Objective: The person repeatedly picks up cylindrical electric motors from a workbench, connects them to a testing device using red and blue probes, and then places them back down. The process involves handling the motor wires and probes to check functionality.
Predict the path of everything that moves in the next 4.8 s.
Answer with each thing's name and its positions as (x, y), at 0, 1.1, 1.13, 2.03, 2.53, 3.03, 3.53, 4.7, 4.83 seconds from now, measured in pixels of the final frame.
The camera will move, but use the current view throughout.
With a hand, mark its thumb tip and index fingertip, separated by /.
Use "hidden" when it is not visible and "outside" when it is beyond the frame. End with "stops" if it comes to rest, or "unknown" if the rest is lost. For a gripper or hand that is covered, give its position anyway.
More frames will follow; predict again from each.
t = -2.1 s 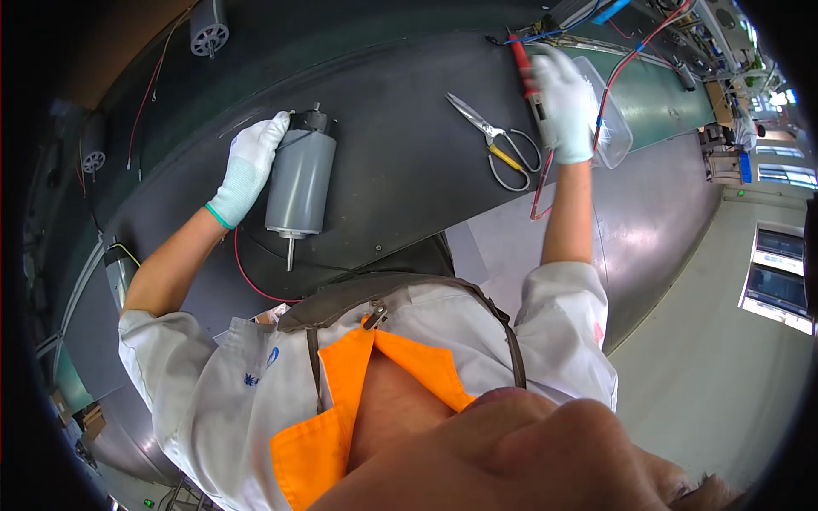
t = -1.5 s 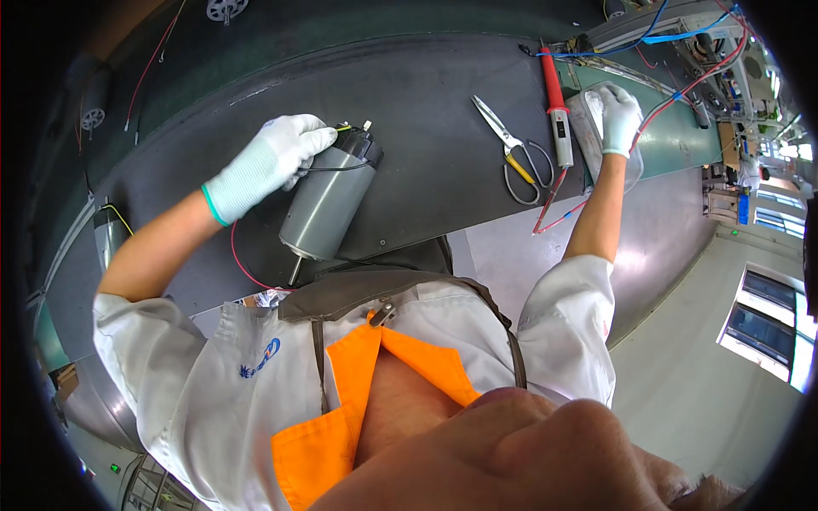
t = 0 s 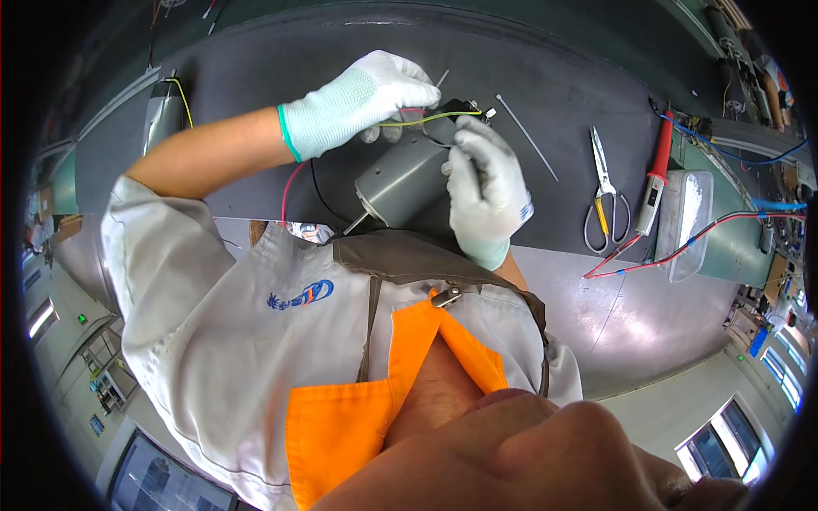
gray cylindrical motor with wires: (409, 172) (438, 197) (437, 195) (439, 197) (441, 197) (436, 192) (436, 192) outside outside
yellow-handled scissors: (605, 190) (605, 190) (605, 190) (605, 190) (605, 190) (590, 222) (529, 197) (611, 194) (611, 194)
white zip tie: (438, 84) (497, 131) (495, 132) (505, 137) (520, 134) (547, 114) (546, 117) hidden hidden
left hand: (446, 90)/(430, 109) (477, 134)/(501, 110) (474, 135)/(497, 107) (467, 150)/(467, 145) (449, 161)/(470, 135) (554, 125)/(540, 132) (562, 108)/(571, 100) outside outside
right hand: (452, 154)/(459, 136) (522, 139)/(522, 126) (523, 143)/(521, 132) (545, 116)/(516, 115) (575, 105)/(560, 96) (578, 258)/(609, 232) (506, 226)/(539, 172) (531, 37)/(516, 21) (633, 113)/(624, 101)

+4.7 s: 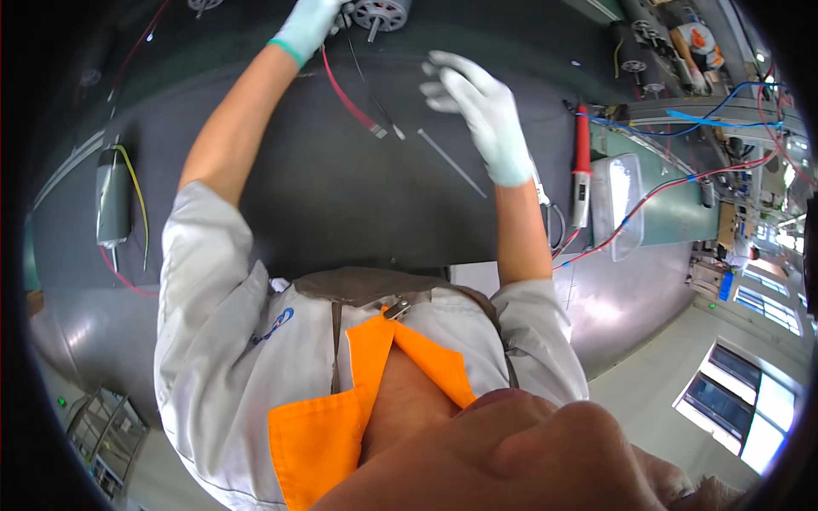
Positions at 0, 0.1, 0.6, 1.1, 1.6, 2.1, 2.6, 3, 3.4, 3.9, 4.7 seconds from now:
gray cylindrical motor with wires: (381, 10) outside outside stops
gray cylindrical motor with wires: (629, 49) (629, 49) (629, 49) (629, 49) (629, 49) (629, 49) (629, 49) (629, 49) (629, 49) (629, 49) outside
red test probe: (582, 169) (582, 169) (582, 169) (582, 169) (582, 169) (582, 169) (534, 109) (441, 77) (571, 139) (585, 153) (585, 153)
blue test lead with black connector: (569, 106) (569, 106) (412, 135) (424, 131) (426, 133) (399, 128) (390, 124) (391, 128) (400, 120) (532, 121) (532, 121)
left hand: outside/(350, 4) (345, 21)/(356, 17) (357, 88)/(387, 95) (381, 89)/(407, 91) (386, 93)/(414, 99) (370, 88)/(398, 89) (352, 87)/(385, 88) (347, 91)/(382, 91) (370, 81)/(396, 93) (256, 69)/(233, 46) (499, 206)/(516, 194)
right hand: (450, 73)/(436, 59) (552, 125)/(543, 115) (491, 132)/(476, 132) (427, 145)/(428, 96) (425, 145)/(429, 90) (436, 156)/(453, 103) (546, 148)/(554, 130) (462, 94)/(462, 75) (561, 167)/(577, 146) (563, 147)/(553, 144) (570, 27)/(596, 22)

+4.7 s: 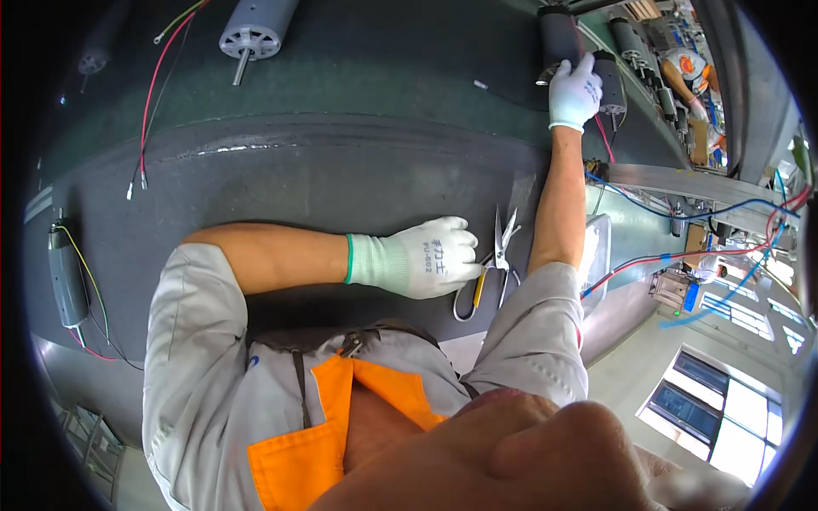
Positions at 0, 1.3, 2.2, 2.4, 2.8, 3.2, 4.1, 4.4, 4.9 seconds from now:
gray cylindrical motor with wires: (560, 36) (258, 264) (273, 221) (267, 205) (309, 314) (313, 337) (296, 340) (305, 342) (317, 356)
white zip tie: hidden hidden hidden hidden (468, 205) (540, 223) (305, 229) (337, 219) (375, 249)
left hand: (455, 287)/(474, 274) (286, 182)/(292, 134) (278, 121)/(241, 175) (262, 121)/(238, 138) (316, 233)/(293, 230) (314, 277)/(276, 264) (306, 237)/(292, 247) (327, 245)/(325, 237) (352, 274)/(358, 262)
right hand: (560, 66)/(591, 63) (307, 287)/(301, 247) (155, 336)/(159, 322) (346, 284)/(331, 272) (523, 225)/(523, 192) (563, 251)/(562, 247) (341, 313)/(316, 281) (348, 298)/(339, 274) (388, 281)/(395, 231)

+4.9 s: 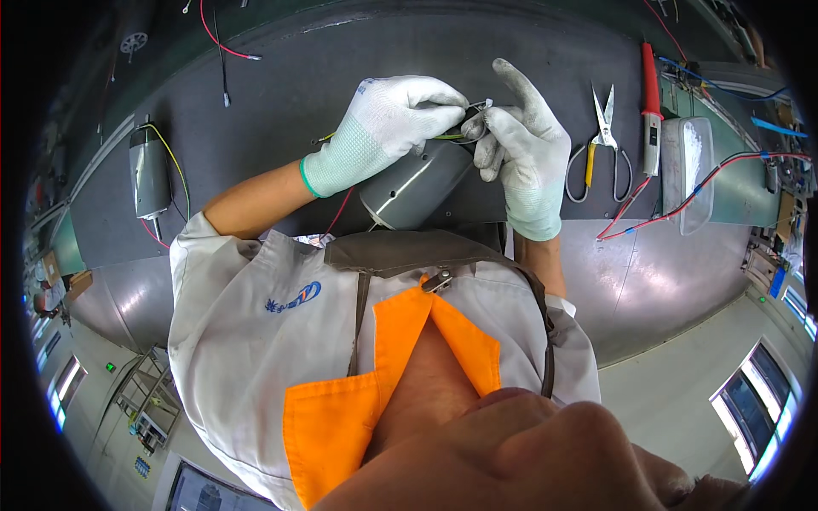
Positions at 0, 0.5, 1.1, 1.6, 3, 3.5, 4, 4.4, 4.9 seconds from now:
gray cylindrical motor with wires: (419, 181) (435, 200) (452, 184) (432, 195) (430, 182) (430, 182) outside outside outside
yellow-handled scissors: (603, 139) (603, 139) (603, 139) (603, 139) (528, 168) (591, 150) stops
blue test lead with black connector: hidden hidden hidden hidden hidden hidden hidden (689, 73) (526, 115)
white zip tie: (478, 106) (494, 122) (511, 114) (503, 134) (533, 97) hidden hidden hidden hidden
left hand: (456, 113)/(462, 108) (468, 127)/(489, 100) (460, 143)/(471, 136) (441, 151)/(459, 131) (552, 78)/(557, 70) (338, 196)/(342, 131) outside (389, 52)/(419, 52) (469, 32)/(496, 51)
right hand: (494, 109)/(496, 73) (509, 139)/(508, 122) (555, 102)/(540, 90) (513, 71)/(492, 79) (516, 204)/(547, 152) (526, 177)/(524, 181) outside (709, 82)/(704, 77) (515, 113)/(511, 87)

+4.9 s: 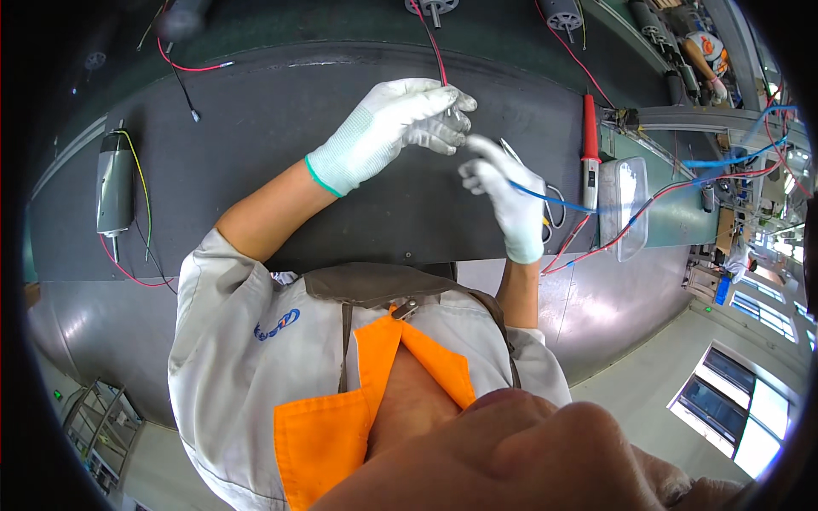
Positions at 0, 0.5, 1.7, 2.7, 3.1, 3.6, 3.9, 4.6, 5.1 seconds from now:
gray cylindrical motor with wires: (562, 13) (562, 13) (562, 13) (562, 13) (562, 13) (542, 2) (450, 93) (358, 190) (339, 160)
red test probe: (589, 156) (589, 156) (514, 88) (592, 160) stops
blue test lead with black connector: (483, 166) (480, 147) (413, 127) (475, 128) (574, 118) stops
left hand: (450, 92)/(467, 109) (462, 95)/(472, 109) (377, 83)/(411, 79) (358, 46)/(371, 60) (403, 97)/(419, 64) (451, 57)/(463, 41) (439, 71)/(456, 34) (299, 115)/(322, 145) (330, 90)/(307, 110)
right hand: (476, 164)/(472, 140) (489, 161)/(494, 105) (537, 114)/(542, 92) (538, 163)/(502, 130) (533, 39)/(543, 8) (537, 28)/(552, 19) (469, 138)/(485, 102) (401, 163)/(397, 158) (440, 188)/(425, 175)

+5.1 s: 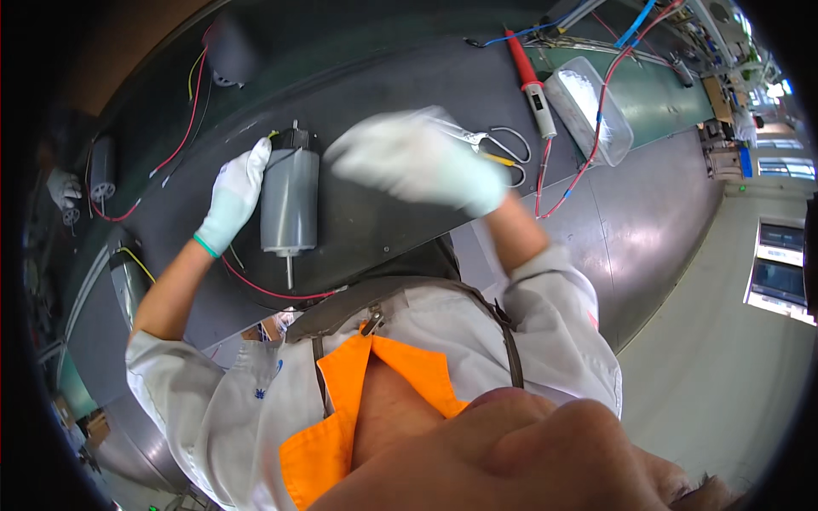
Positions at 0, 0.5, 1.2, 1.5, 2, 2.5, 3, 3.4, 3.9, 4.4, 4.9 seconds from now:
gray cylindrical motor with wires: (290, 194) (317, 217) (305, 221) (301, 223) (303, 235) (312, 231) (322, 231) (336, 224) (347, 237) (347, 234) (341, 231)
yellow-handled scissors: (478, 141) (478, 141) (478, 141) (478, 141) (478, 141) (478, 141) (478, 141) (478, 141) (478, 141) (478, 141) (494, 182)
white zip tie: hidden hidden hidden (353, 196) (292, 190) (328, 145) (343, 150) (375, 143) (378, 128) (360, 154) (375, 109)
white zip tie: hidden hidden (413, 116) (336, 118) (336, 118) (336, 118) (336, 118) (336, 118) (336, 118) (336, 118) hidden
left hand: (264, 144)/(260, 168) (295, 169)/(294, 173) (297, 162)/(278, 203) (295, 165)/(274, 209) (284, 166)/(292, 194) (313, 165)/(320, 163) (337, 154)/(341, 144) (328, 172)/(327, 149) (359, 184)/(353, 178) (341, 200)/(346, 172) (375, 133)/(381, 145)
right hand: (372, 175)/(353, 170) (562, 76)/(566, 74) (439, 105)/(431, 91) (396, 131)/(380, 128) (324, 199)/(316, 183) (335, 142)/(330, 117) (349, 143)/(336, 136) (392, 125)/(384, 124) (383, 95)/(362, 107) (354, 100)/(339, 110) (512, 211)/(508, 174)

